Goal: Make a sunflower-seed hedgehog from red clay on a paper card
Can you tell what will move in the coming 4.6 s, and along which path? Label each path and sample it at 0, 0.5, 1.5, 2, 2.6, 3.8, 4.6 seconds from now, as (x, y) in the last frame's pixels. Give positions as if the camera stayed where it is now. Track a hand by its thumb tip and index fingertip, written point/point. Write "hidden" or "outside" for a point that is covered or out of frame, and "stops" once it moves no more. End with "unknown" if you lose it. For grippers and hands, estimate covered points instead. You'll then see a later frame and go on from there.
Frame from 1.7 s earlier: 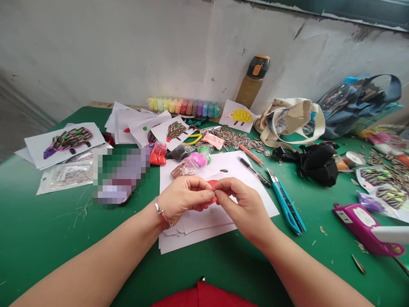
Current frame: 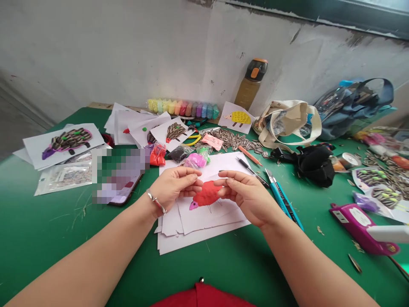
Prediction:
small brown clay piece: (217, 179) hidden hidden hidden hidden (215, 200) (215, 199)
left hand: (205, 175)/(201, 175) (204, 175)/(193, 182) (207, 167)/(203, 171) (199, 174)/(197, 181) stops
right hand: (226, 179)/(220, 176) (225, 179)/(228, 185) (229, 198)/(224, 200) (223, 194)/(218, 195) (219, 197)/(213, 200) (226, 208)/(212, 198) (227, 211)/(213, 208)

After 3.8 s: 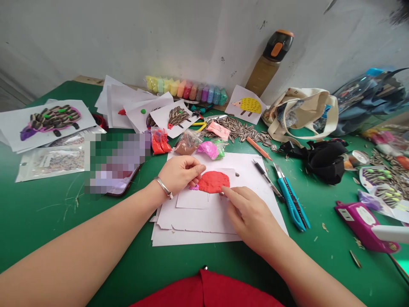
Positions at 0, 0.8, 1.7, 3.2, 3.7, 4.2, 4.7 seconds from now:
right hand: (233, 203)/(218, 192) (234, 205)/(219, 202) (234, 207)/(219, 200) (234, 204)/(221, 200) (237, 201)/(219, 192) stops

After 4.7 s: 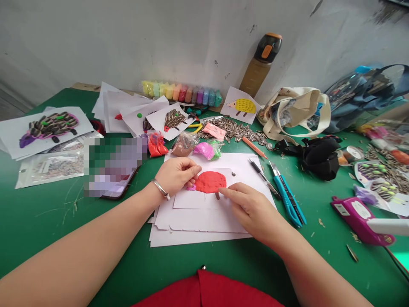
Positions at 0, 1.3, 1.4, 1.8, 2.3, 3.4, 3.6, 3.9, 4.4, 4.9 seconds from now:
right hand: (234, 201)/(216, 195) (231, 209)/(218, 206) (232, 211)/(217, 207) (230, 208)/(215, 203) (231, 209)/(216, 204) (233, 210)/(220, 210) (234, 212)/(221, 213) unknown

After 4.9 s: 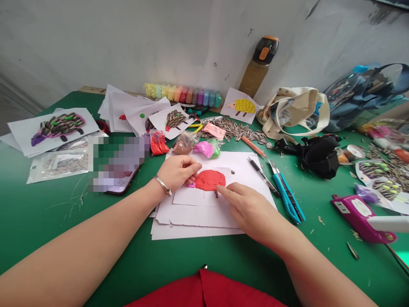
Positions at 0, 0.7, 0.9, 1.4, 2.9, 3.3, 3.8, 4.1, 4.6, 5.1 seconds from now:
small brown clay piece: hidden hidden hidden hidden (197, 175) hidden hidden hidden hidden (202, 196)
left hand: (202, 165)/(198, 172) (203, 166)/(198, 172) (203, 165)/(198, 172) (202, 165)/(199, 171) (198, 172)/(201, 174) (194, 179)/(201, 178) (192, 180)/(196, 185) stops
right hand: (233, 203)/(218, 199) (232, 199)/(218, 196) (234, 198)/(220, 194) (235, 196)/(221, 193) (214, 180)/(208, 184) (209, 189)/(202, 191) (209, 193)/(204, 196) (210, 192)/(204, 193) (209, 197)/(204, 200) (214, 200)/(205, 198)

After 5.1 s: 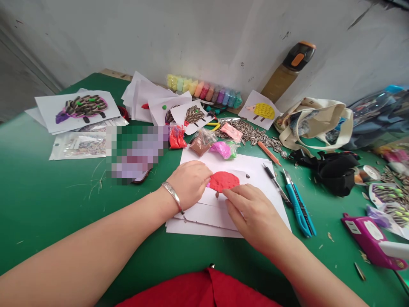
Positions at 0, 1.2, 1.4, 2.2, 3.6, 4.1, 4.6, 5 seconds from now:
left hand: (208, 178)/(210, 184) (215, 185)/(220, 179) (211, 183)/(218, 178) (212, 183)/(218, 179) (216, 187)/(218, 177) stops
right hand: (230, 201)/(220, 197) (235, 205)/(220, 197) (230, 205)/(215, 198) (230, 205)/(218, 198) (234, 204)/(221, 196) (237, 206)/(226, 203) (237, 210)/(225, 203) (233, 212)/(219, 202)

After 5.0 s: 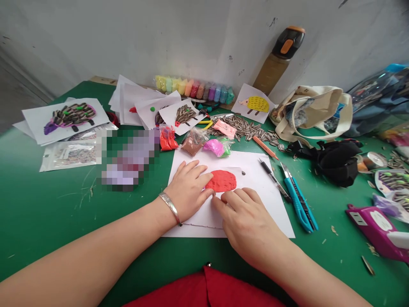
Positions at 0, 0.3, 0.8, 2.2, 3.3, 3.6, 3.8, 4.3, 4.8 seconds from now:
right hand: (227, 212)/(213, 203) (226, 213)/(214, 204) (228, 209)/(213, 197) (241, 200)/(224, 196) (244, 207)/(226, 202) (242, 208)/(230, 209) (244, 205)/(232, 205) (239, 197)/(233, 203) (282, 160)/(269, 160)

